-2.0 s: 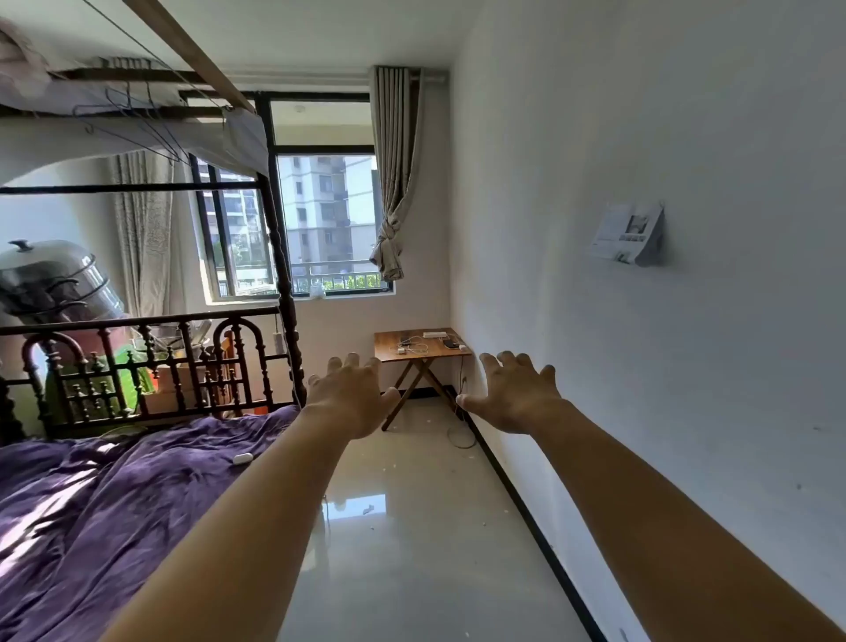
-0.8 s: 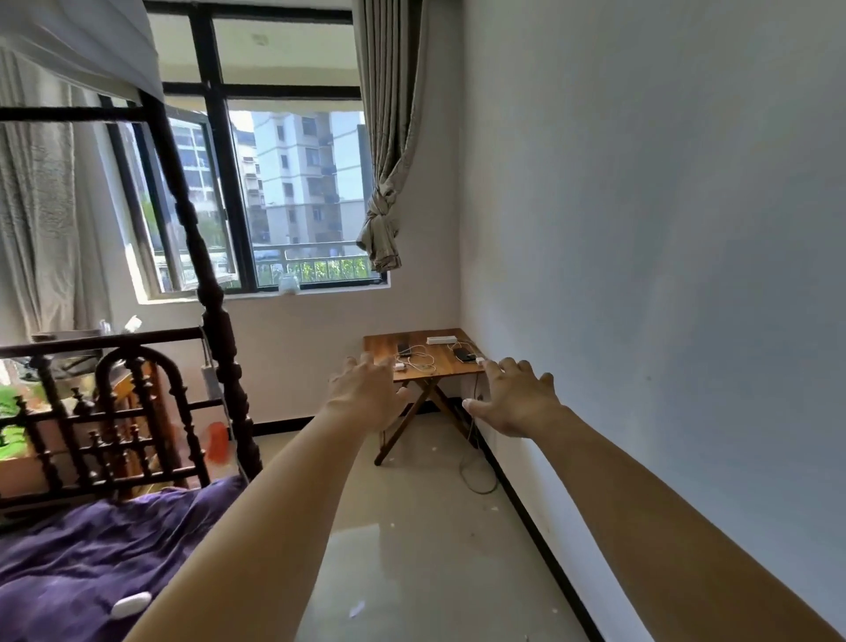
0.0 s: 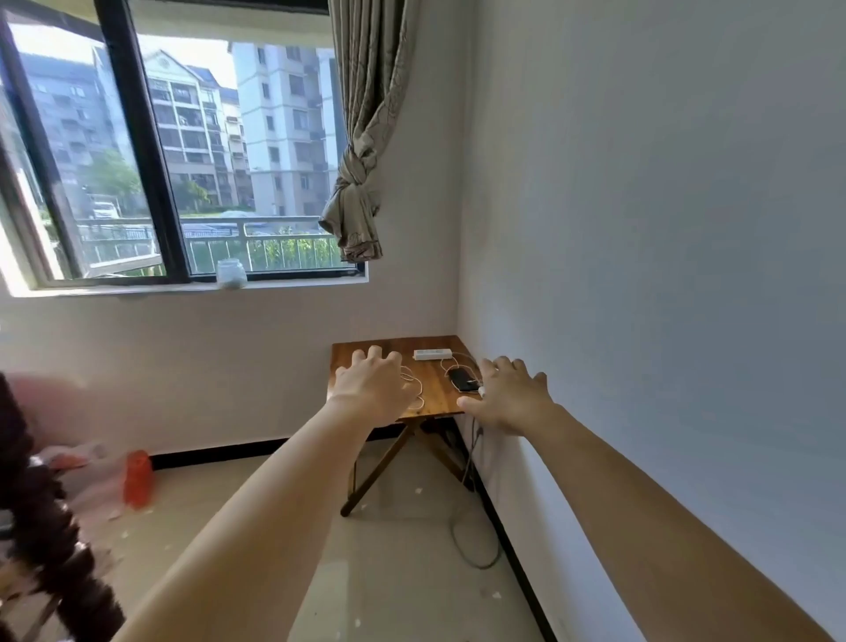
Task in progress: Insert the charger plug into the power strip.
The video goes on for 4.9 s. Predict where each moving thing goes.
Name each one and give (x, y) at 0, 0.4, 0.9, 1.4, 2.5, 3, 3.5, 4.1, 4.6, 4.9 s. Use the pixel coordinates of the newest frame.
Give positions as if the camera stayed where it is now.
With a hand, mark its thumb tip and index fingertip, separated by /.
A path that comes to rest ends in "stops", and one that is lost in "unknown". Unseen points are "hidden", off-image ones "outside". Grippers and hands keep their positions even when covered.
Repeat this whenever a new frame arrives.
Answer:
small white charger plug: (481, 392) (481, 392) (481, 392) (481, 392) hidden (467, 345) (445, 339) (440, 344) stops
thin white charging cable: hidden (455, 363) (455, 363) (455, 363) (455, 363) (445, 341) (437, 352) (441, 358) stops
left hand: (413, 384)/(398, 365) (408, 317)/(401, 306) (421, 305)/(417, 298) (431, 317)/(430, 313) (426, 385)/(431, 377) (423, 373)/(428, 369) (427, 357)/(428, 348) stops
right hand: (459, 397)/(479, 356) (439, 327)/(453, 307) (443, 312)/(451, 300) (450, 323)/(458, 317) (478, 385)/(485, 383) (464, 345)/(471, 342) (440, 338)/(446, 336) (439, 339)/(443, 343) stops

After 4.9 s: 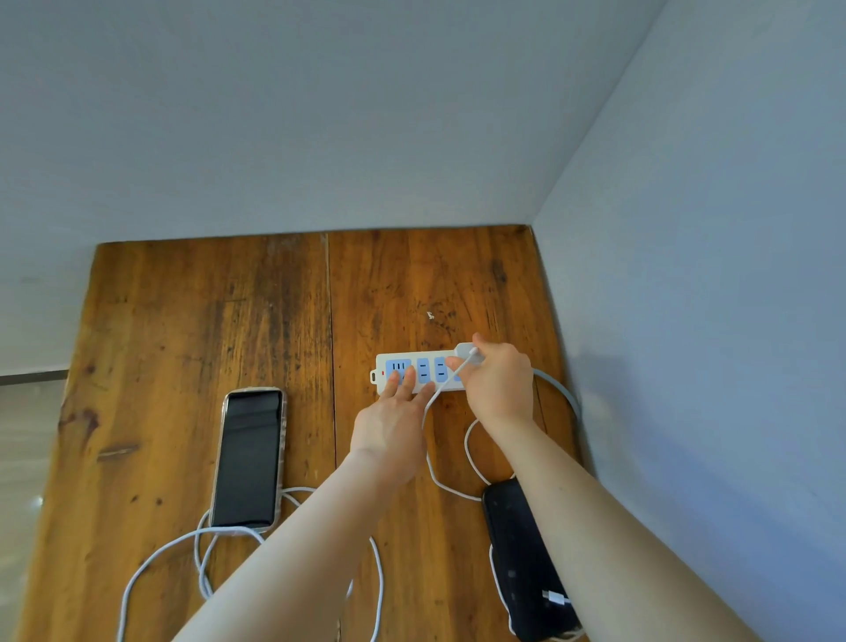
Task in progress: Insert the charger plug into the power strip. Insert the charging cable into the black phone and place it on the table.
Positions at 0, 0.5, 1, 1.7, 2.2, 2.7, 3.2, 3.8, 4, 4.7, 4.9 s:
black phone: (527, 561) (527, 561) (527, 561) (525, 551) (537, 565) (535, 638) outside outside outside outside outside
thin white charging cable: (465, 477) (461, 480) (478, 477) (583, 581) (594, 606) outside outside outside outside outside outside
left hand: (418, 426)/(434, 367) (418, 430)/(432, 371) (436, 558)/(424, 485) (521, 595)/(493, 559) (531, 592)/(514, 576) outside outside outside outside outside outside
right hand: (455, 358)/(477, 333) (454, 358)/(478, 331) (566, 512)/(565, 501) (595, 631)/(589, 641) outside outside outside outside outside outside outside

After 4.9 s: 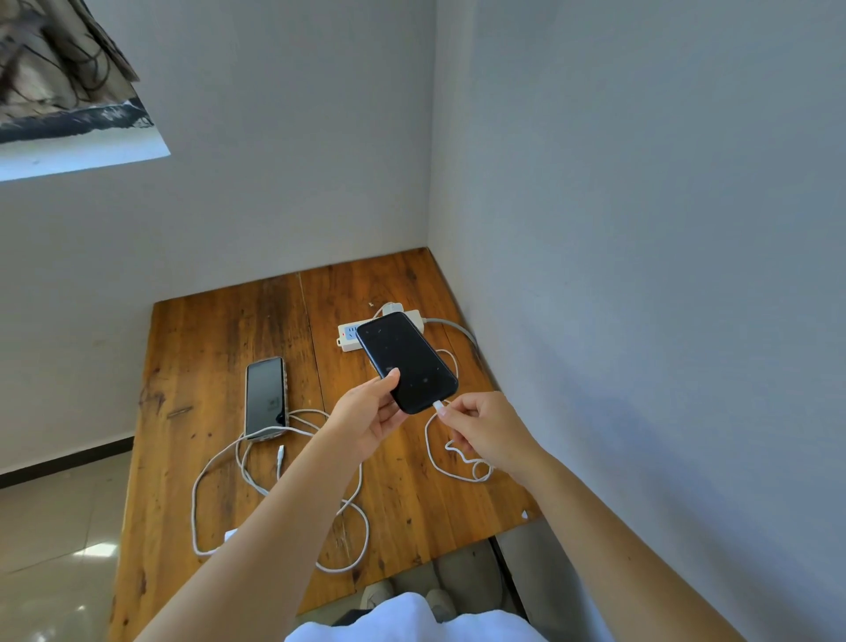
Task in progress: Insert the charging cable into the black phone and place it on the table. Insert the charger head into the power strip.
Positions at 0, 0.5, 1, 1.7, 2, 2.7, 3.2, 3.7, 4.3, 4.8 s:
black phone: (407, 363) (406, 359) (407, 361) (408, 360) (409, 359) (408, 360) (421, 371) (450, 418) stops
thin white charging cable: (452, 461) (451, 458) (451, 457) (452, 458) (453, 459) (452, 460) (453, 458) (455, 480) (390, 387) (390, 387)
left hand: (402, 374)/(402, 376) (396, 377)/(397, 373) (397, 376)/(396, 375) (397, 374)/(397, 374) (399, 375)/(399, 374) (397, 379)/(398, 376) (413, 386)/(413, 385) (445, 432)/(444, 431) (338, 460)/(346, 455) (191, 585)/(176, 559)
right hand: (438, 405)/(437, 422) (440, 414)/(434, 422) (443, 415)/(436, 423) (443, 414)/(437, 422) (445, 414)/(438, 422) (445, 417)/(437, 423) (456, 423)/(451, 434) (477, 463)/(472, 469) (398, 467)/(394, 472) (236, 557)/(234, 518)

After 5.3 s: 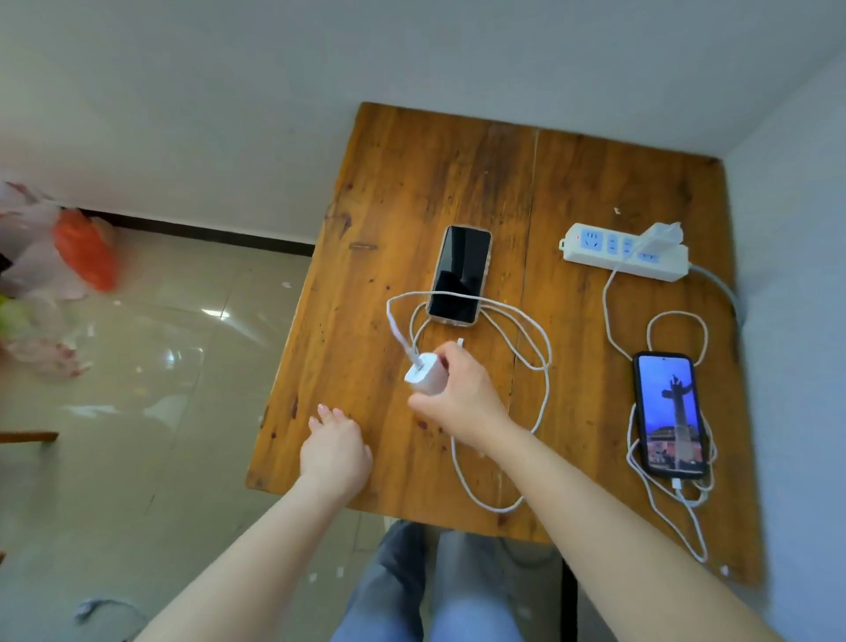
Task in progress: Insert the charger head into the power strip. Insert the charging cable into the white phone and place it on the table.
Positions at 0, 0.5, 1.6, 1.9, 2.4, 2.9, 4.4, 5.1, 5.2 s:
large white charger head: (427, 375) (621, 227) (612, 216) (608, 223) (600, 221) (595, 224) (603, 229) stops
long white charging cable: (509, 357) (555, 349) (560, 352) (555, 355) (554, 355) (560, 350) (512, 374) (478, 408) (487, 410)
left hand: (356, 439)/(331, 408) (527, 296)/(505, 252) (560, 286)/(580, 237) (559, 285)/(579, 237) (562, 283)/(579, 235) (559, 286)/(579, 239) (421, 329)/(411, 301) (470, 289)/(454, 286) (470, 297)/(452, 298)
right hand: (410, 397)/(427, 367) (606, 230)/(622, 212) (604, 198)/(637, 195) (600, 200)/(630, 199) (588, 204)/(614, 207) (581, 218)/(604, 216) (446, 369)/(464, 372) (530, 371)/(522, 372) (548, 355)/(533, 363)

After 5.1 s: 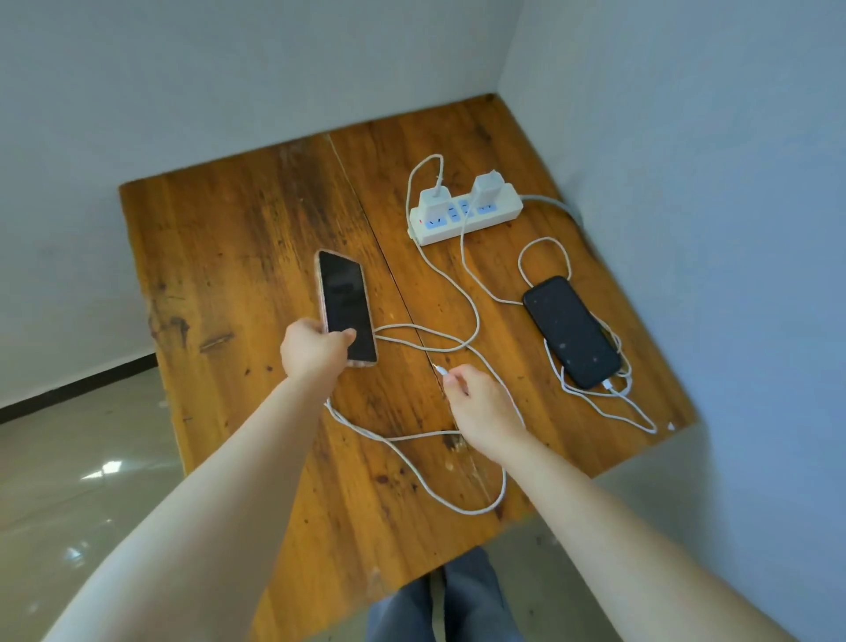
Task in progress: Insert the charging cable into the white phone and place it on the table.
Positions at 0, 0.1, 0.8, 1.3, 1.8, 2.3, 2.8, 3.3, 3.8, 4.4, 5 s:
white phone in a clear case: (346, 307) (350, 323) (376, 350) (361, 360) (369, 364) (362, 362) (374, 338) stops
long white charging cable: (423, 434) (431, 438) (494, 586) (509, 588) (510, 581) (502, 568) (495, 547) (491, 539) stops
left hand: (350, 326)/(334, 331) (354, 337)/(338, 345) (383, 392)/(369, 382) (385, 394)/(364, 389) (394, 390)/(378, 392) (396, 398)/(377, 392) (383, 397)/(387, 380) (386, 399)/(381, 384) (388, 400)/(374, 379) (387, 406)/(374, 381) (389, 401)/(382, 381)
right hand: (448, 372)/(441, 374) (454, 354)/(445, 367) (463, 430)/(453, 436) (467, 424)/(462, 433) (463, 423)/(464, 448) (453, 424)/(453, 453) (459, 428)/(445, 432) (455, 431)/(445, 429) (456, 435)/(447, 428) (452, 440)/(443, 437) (454, 443)/(443, 437)

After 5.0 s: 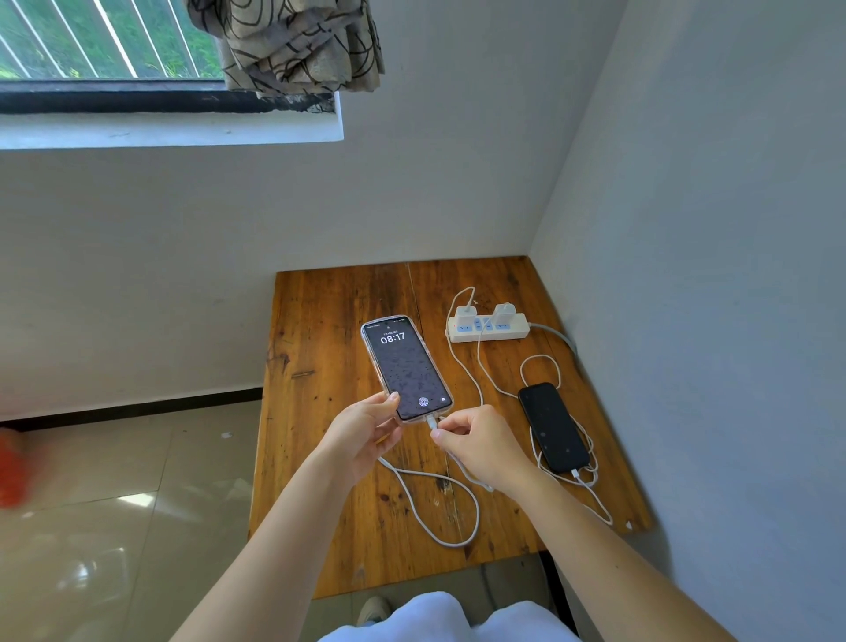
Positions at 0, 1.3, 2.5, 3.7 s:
white phone in a clear case: (406, 368) (405, 369) (401, 374) (384, 387)
long white charging cable: (439, 491) (438, 491) (436, 472) (415, 468)
left hand: (402, 398)/(401, 393) (402, 400)/(402, 394) (397, 400)/(399, 398) (382, 408)/(378, 414)
right hand: (431, 428)/(426, 429) (431, 428)/(426, 429) (424, 426)/(421, 429) (408, 425)/(406, 430)

